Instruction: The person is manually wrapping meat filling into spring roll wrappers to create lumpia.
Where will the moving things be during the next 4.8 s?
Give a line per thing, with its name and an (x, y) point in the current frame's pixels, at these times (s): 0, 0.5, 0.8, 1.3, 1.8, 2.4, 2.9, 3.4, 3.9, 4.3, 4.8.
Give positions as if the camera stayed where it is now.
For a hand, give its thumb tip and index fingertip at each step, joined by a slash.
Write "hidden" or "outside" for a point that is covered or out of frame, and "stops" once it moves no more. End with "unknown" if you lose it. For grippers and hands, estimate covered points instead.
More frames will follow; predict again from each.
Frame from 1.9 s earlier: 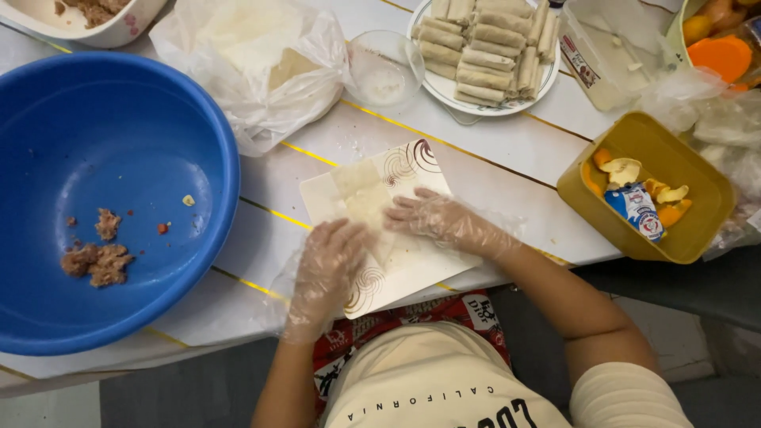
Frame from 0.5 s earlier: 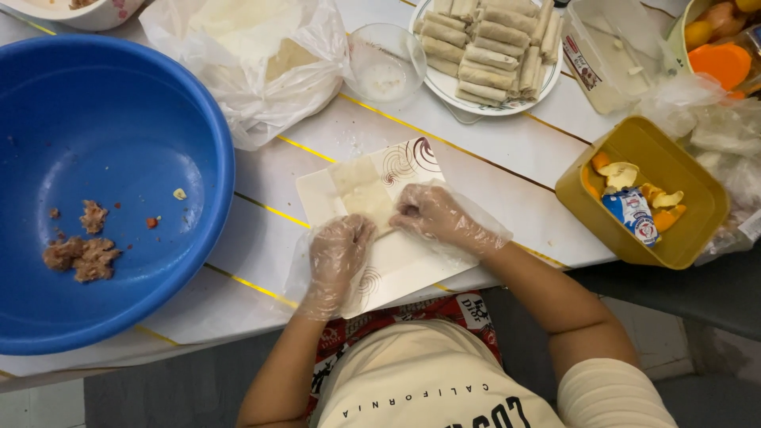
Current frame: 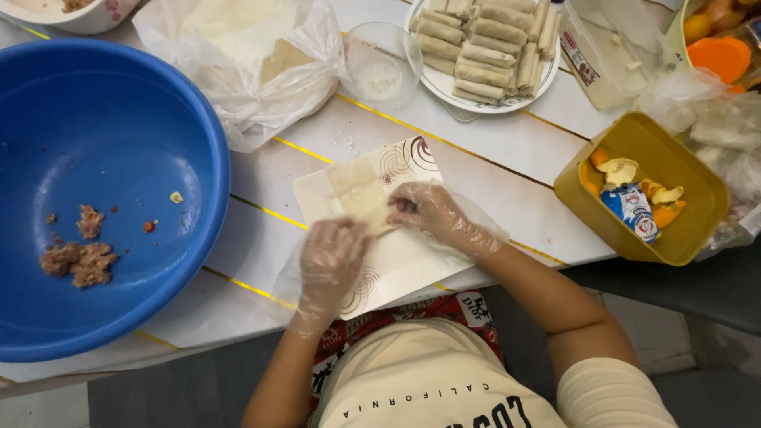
spring roll: (375, 219) (372, 221) (373, 224) (372, 214) (367, 209) (363, 200) (361, 197) (359, 196) (358, 195) (369, 213) (363, 220)
left hand: (369, 237)/(361, 229) (361, 247)/(371, 242) (364, 238)/(368, 237) (368, 228)/(366, 221) (361, 221)/(359, 222) (359, 217)/(359, 216) (356, 213)/(354, 215) (356, 214)/(353, 208) (358, 204)/(350, 210) (360, 222)/(358, 227) (360, 232)/(353, 224)
right hand: (389, 225)/(391, 210) (388, 226)/(386, 215) (386, 232)/(385, 223) (382, 227)/(382, 221) (373, 220)/(378, 214) (373, 212)/(371, 206) (368, 209)/(375, 201) (364, 207)/(371, 202) (361, 202)/(366, 202) (376, 221)/(381, 215) (366, 230)/(366, 222)

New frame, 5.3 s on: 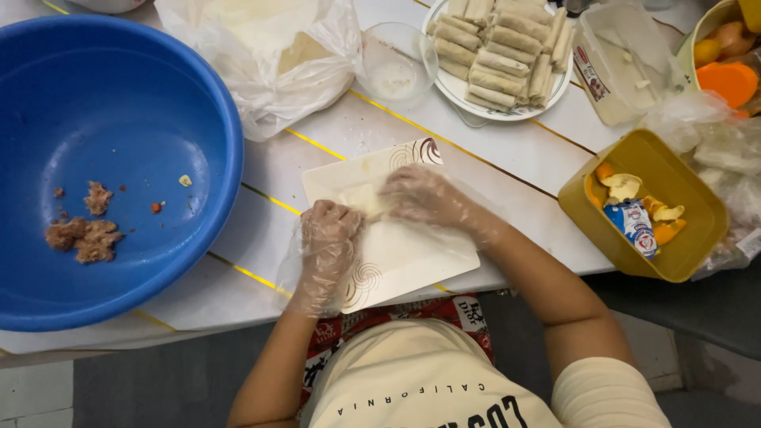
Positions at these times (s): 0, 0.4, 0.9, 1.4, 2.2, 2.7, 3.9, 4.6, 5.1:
spring roll: (372, 214) (378, 223) (391, 222) (393, 221) (380, 221) (375, 216) (376, 211) (375, 197) (396, 163)
left hand: (363, 223)/(360, 222) (363, 232)/(362, 229) (375, 240)/(380, 231) (382, 232)/(381, 233) (362, 235)/(368, 228) (367, 225)/(362, 225) (365, 220)/(361, 219) (365, 211)/(366, 202) (394, 183)/(392, 151)
right hand: (389, 215)/(382, 196) (399, 228)/(397, 214) (404, 235)/(405, 220) (392, 232)/(401, 222) (399, 220)/(397, 215) (385, 223)/(391, 218) (386, 217)/(389, 212) (379, 199)/(377, 194) (409, 165)/(405, 143)

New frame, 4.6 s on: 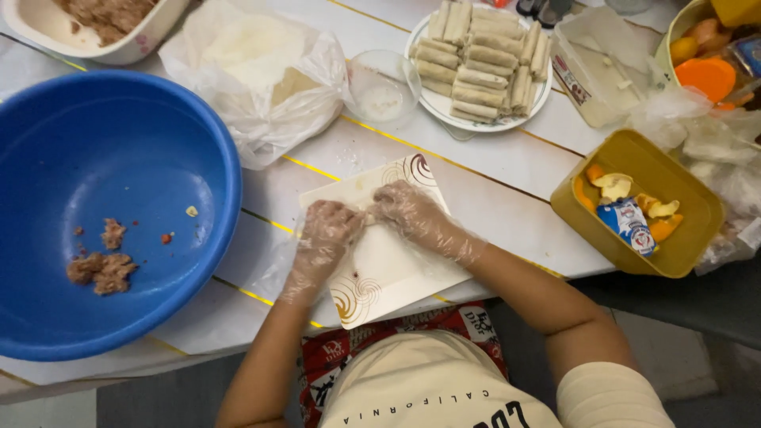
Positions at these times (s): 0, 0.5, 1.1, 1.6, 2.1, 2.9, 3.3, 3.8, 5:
spring roll: (370, 215) (375, 182) (366, 122) (371, 114) (368, 114) (364, 98) (369, 111) (426, 67) (531, 67)
left hand: (361, 229)/(361, 221) (375, 203)/(371, 174) (357, 146)/(358, 117) (361, 140)/(366, 112) (358, 147)/(350, 109) (343, 139)/(328, 89) (358, 145)/(355, 108) (321, 132)/(298, 69) (252, 85)/(235, 55)
right hand: (373, 217)/(371, 212) (388, 185)/(383, 165) (379, 151)/(373, 110) (388, 141)/(380, 117) (391, 136)/(385, 96) (392, 110)/(386, 80) (382, 130)/(373, 97) (463, 63)/(462, 42) (545, 43)/(544, 39)

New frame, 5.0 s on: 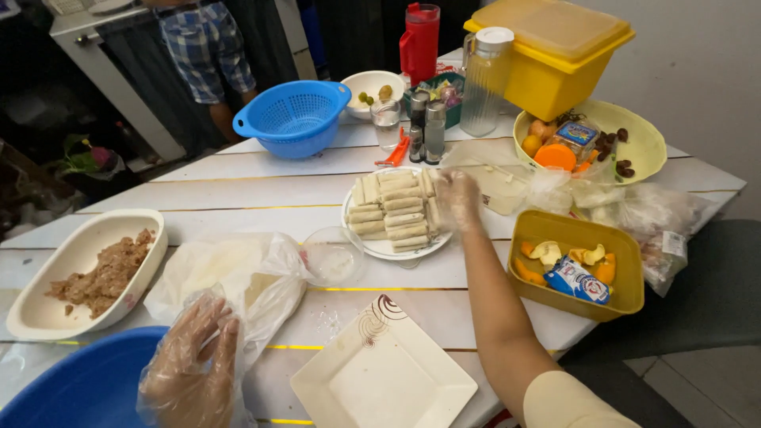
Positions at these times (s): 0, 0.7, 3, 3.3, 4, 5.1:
thin spring roll wrapper: hidden hidden (215, 307) (220, 286) (283, 339) outside
right hand: (440, 181)/(438, 178) (431, 187)/(434, 173) (212, 285)/(205, 277) (201, 273)/(190, 273) (308, 324)/(297, 297) (238, 393)/(238, 401)

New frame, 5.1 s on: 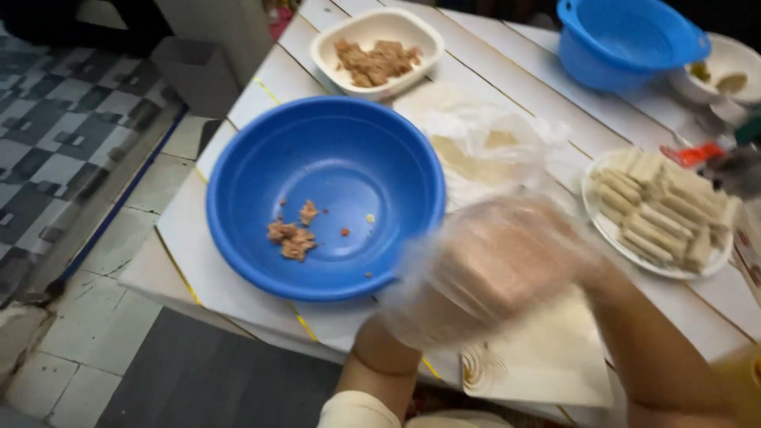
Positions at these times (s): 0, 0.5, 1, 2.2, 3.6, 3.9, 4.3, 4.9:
thin spring roll wrapper: (541, 333) hidden hidden (544, 316) stops
small portion of meat filling: (308, 213) (309, 208) (316, 204) hidden (534, 342) (536, 341) (539, 339) (542, 337)
left hand: (517, 220)/(505, 242) (404, 275)/(408, 277) unknown
right hand: (491, 229)/(483, 234) (309, 221)/(314, 216) (315, 206)/(316, 205) (614, 315)/(623, 296) (552, 344)/(552, 320) (535, 358)/(531, 339) (553, 350)/(548, 329) (541, 348)/(539, 335)

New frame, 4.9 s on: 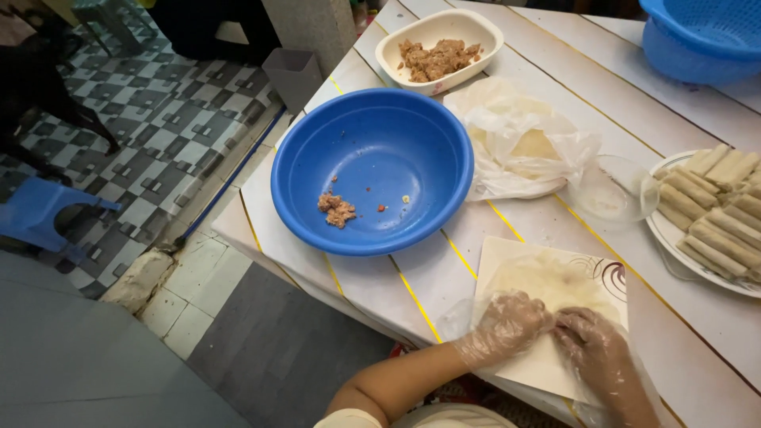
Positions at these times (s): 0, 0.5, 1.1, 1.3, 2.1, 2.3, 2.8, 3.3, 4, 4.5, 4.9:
left hand: (533, 323)/(537, 325) (548, 324)/(551, 319) (528, 323)/(531, 316) (530, 325)/(535, 320) (538, 326)/(545, 327) (542, 331)/(550, 328) (531, 333)/(546, 307) (515, 326)/(526, 321) (412, 265)/(409, 263) (315, 249)/(307, 231) (307, 246)/(283, 225)
right hand: (555, 333)/(555, 321) (555, 332)/(550, 314) (555, 331)/(563, 317) (556, 332)/(560, 317) (553, 335)/(551, 321) (552, 335)/(549, 317) (553, 335)/(558, 319) (566, 347)/(566, 323) (573, 290)/(574, 285) (371, 184)/(369, 190) (334, 208)/(333, 199)

